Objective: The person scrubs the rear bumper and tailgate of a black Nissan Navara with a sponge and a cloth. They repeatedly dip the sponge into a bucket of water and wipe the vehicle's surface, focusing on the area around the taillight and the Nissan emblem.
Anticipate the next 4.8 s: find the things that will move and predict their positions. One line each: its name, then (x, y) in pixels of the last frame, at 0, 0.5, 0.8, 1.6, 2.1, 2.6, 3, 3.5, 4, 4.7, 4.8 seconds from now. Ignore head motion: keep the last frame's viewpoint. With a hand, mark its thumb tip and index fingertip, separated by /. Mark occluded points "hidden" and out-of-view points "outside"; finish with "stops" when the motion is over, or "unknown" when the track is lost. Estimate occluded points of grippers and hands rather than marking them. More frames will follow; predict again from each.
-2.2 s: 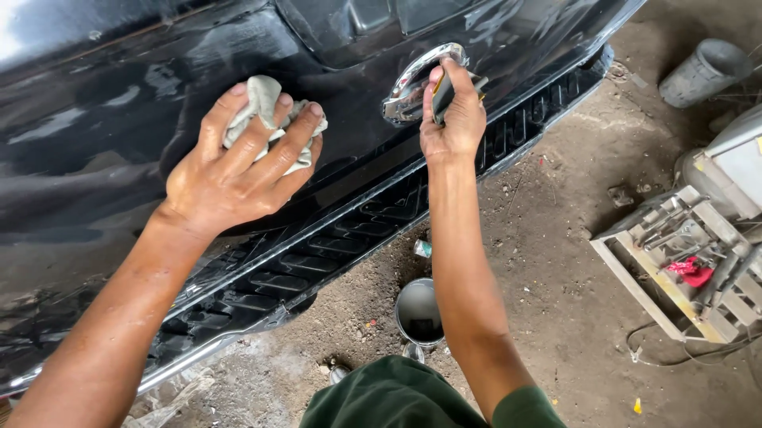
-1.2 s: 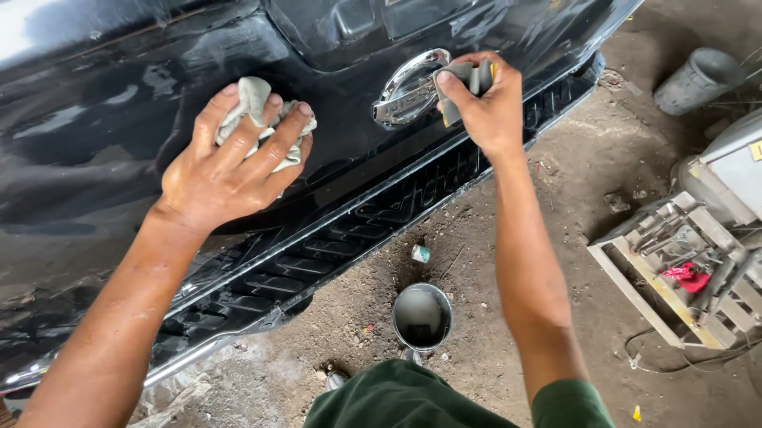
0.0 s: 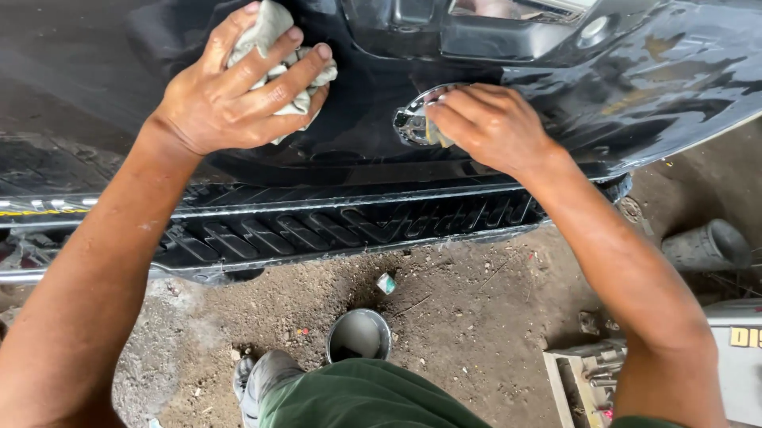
crumpled light grey cloth: (279, 62) (282, 68) (280, 64) (285, 62) (288, 62) (292, 64) (298, 61) (304, 65) (438, 97) (343, 198) (336, 247)
grey and yellow sanding sponge: (438, 131) (470, 116) (472, 111) (496, 111) (464, 115) (493, 118) (499, 114) (469, 120) (494, 310) (452, 334) (438, 313)
left hand: (309, 82)/(321, 80) (313, 93)/(318, 85) (313, 90)/(317, 83) (312, 86)/(318, 82) (319, 91)/(322, 81) (321, 95)/(325, 85) (323, 91)/(330, 81) (333, 90)/(344, 86) (435, 142)/(434, 135) (347, 216)/(364, 193) (353, 246)/(351, 237)
right hand: (447, 119)/(437, 107) (460, 117)/(453, 108) (451, 111)/(456, 100) (477, 99)/(486, 92) (458, 113)/(455, 108) (483, 112)/(491, 102) (484, 110)/(490, 100) (461, 118)/(459, 108) (478, 298)/(482, 295) (446, 323)/(454, 327) (436, 302)/(441, 303)

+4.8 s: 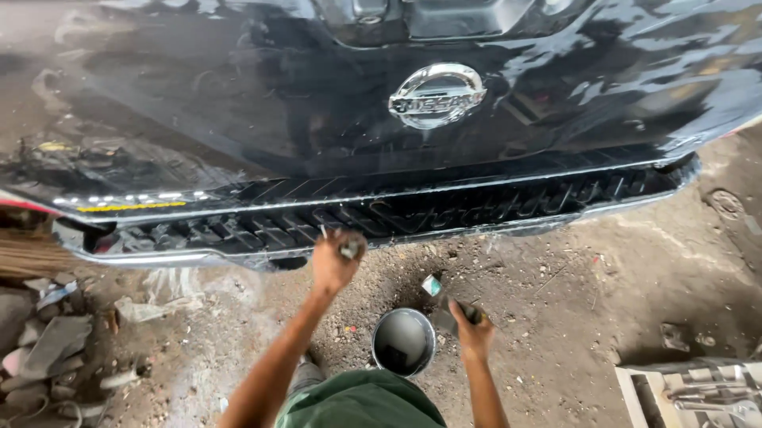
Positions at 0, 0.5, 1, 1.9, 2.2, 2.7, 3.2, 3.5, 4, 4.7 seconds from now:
crumpled light grey cloth: (345, 246) (360, 336) (345, 343) (163, 314) (142, 296) (156, 312) (89, 302) (58, 281) outside outside
grey and yellow sanding sponge: (456, 314) (397, 296) (371, 312) (330, 129) (172, 21) (190, 23) (75, 111) (129, 127) (146, 142) (169, 163)
left hand: (362, 245)/(361, 237) (374, 304)/(375, 305) (355, 314)/(360, 316) (169, 284)/(182, 288) (144, 264)/(164, 271) (159, 280)/(178, 287) (95, 275)/(116, 280) (66, 258)/(91, 260) (15, 104)/(21, 90) outside/(9, 100)
right hand: (453, 303)/(460, 304) (398, 297)/(411, 277) (375, 323)/(375, 308) (335, 167)/(329, 101) (191, 61)/(155, 9) (191, 55)/(163, 5) (90, 150)/(33, 105) (132, 161)/(100, 116) (149, 167)/(142, 122) (147, 189)/(139, 152)

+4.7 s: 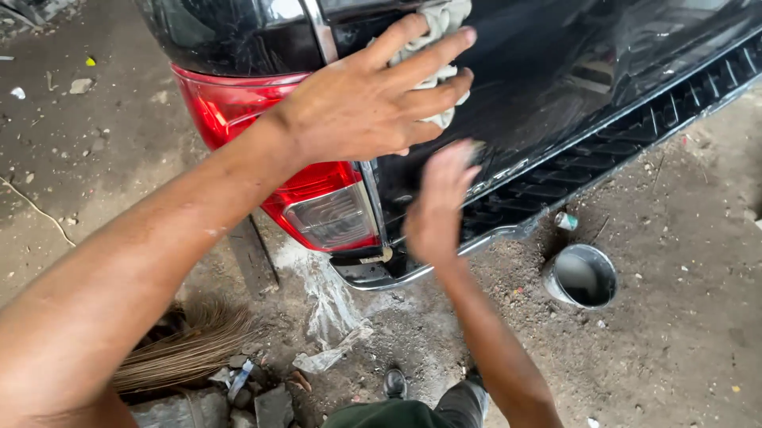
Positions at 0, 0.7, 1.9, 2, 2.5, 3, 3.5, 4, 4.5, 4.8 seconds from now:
crumpled light grey cloth: (431, 59) (450, 72) (377, 99) (352, 102) (329, 107) (318, 109) (321, 101) (321, 97) (315, 100) (311, 101)
grey and yellow sanding sponge: (464, 157) (402, 188) (519, 119) (508, 121) (426, 163) (538, 112) (428, 154) (417, 141) (455, 132) (434, 135)
left hand: (420, 128)/(425, 114) (439, 113)/(422, 98) (381, 139)/(372, 132) (367, 137)/(376, 126) (345, 129)/(363, 128) (344, 123)/(359, 125) (345, 112)/(358, 117) (340, 112)/(356, 113) (337, 111)/(354, 112) (333, 107)/(348, 112)
right hand: (418, 202)/(437, 156) (399, 217)/(410, 170) (475, 159)/(494, 113) (469, 162)/(501, 110) (406, 198)/(404, 165) (498, 151)/(526, 96) (400, 193)/(394, 156) (395, 181)/(386, 142) (435, 169)/(425, 136) (405, 179)/(405, 137)

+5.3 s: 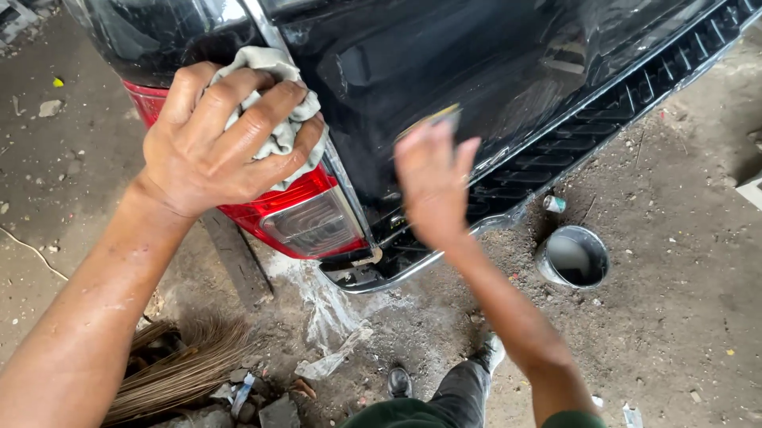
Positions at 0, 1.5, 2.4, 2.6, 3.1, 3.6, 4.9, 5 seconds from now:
crumpled light grey cloth: (269, 112) (244, 136) (233, 143) (231, 144) (225, 144) (233, 144) (233, 155) (233, 152)
grey and yellow sanding sponge: (436, 131) (495, 125) (557, 79) (484, 124) (574, 49) (428, 147) (564, 32) (469, 83)
left hand: (294, 118)/(311, 119) (280, 136)/(284, 134) (254, 146)/(282, 141) (255, 150)/(280, 142) (249, 151)/(279, 145) (263, 149)/(279, 141) (258, 159)/(279, 150) (259, 153)/(281, 146)
right hand: (423, 167)/(416, 129) (479, 163)/(492, 111) (527, 127)/(579, 60) (477, 159)/(511, 103) (521, 87)/(581, 44) (422, 152)/(484, 99) (521, 53)/(591, 10) (426, 119)/(502, 67)

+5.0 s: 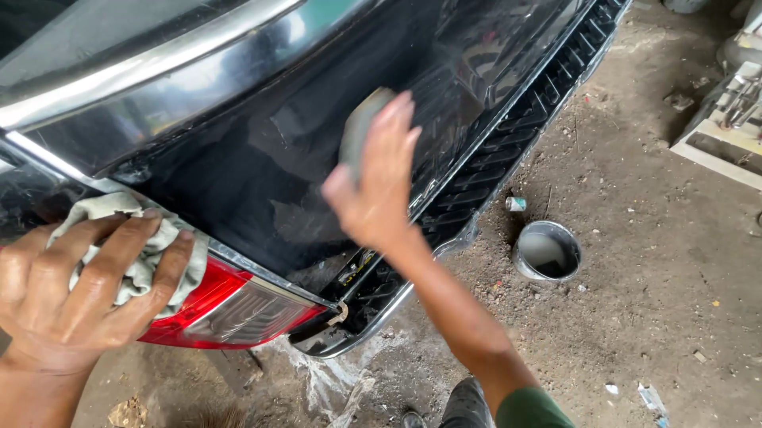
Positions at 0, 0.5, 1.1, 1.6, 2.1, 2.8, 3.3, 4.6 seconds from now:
grey and yellow sanding sponge: (364, 133) (372, 145) (375, 154) (404, 145) (469, 95) (438, 105) (384, 98) (281, 214)
right hand: (332, 171)/(389, 114) (352, 178)/(393, 116) (372, 169)/(423, 123) (381, 174)/(424, 123) (442, 116)/(484, 88) (413, 136)/(456, 88) (352, 143)/(403, 89) (283, 230)/(293, 156)

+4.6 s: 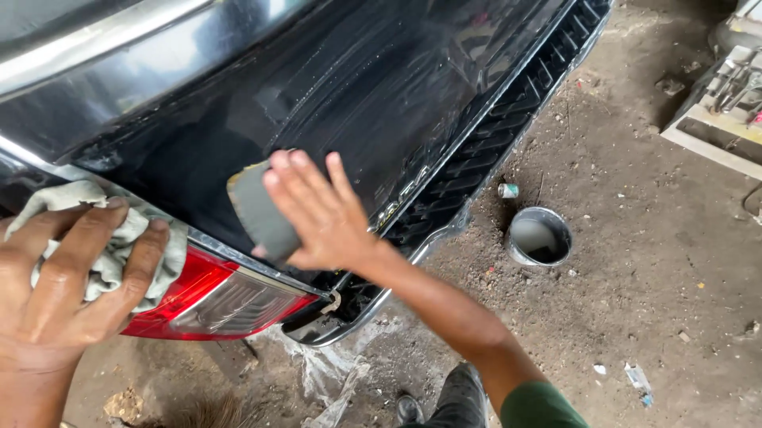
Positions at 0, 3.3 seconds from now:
grey and yellow sanding sponge: (267, 208) (452, 149)
right hand: (270, 224)/(279, 148) (427, 163)/(447, 149)

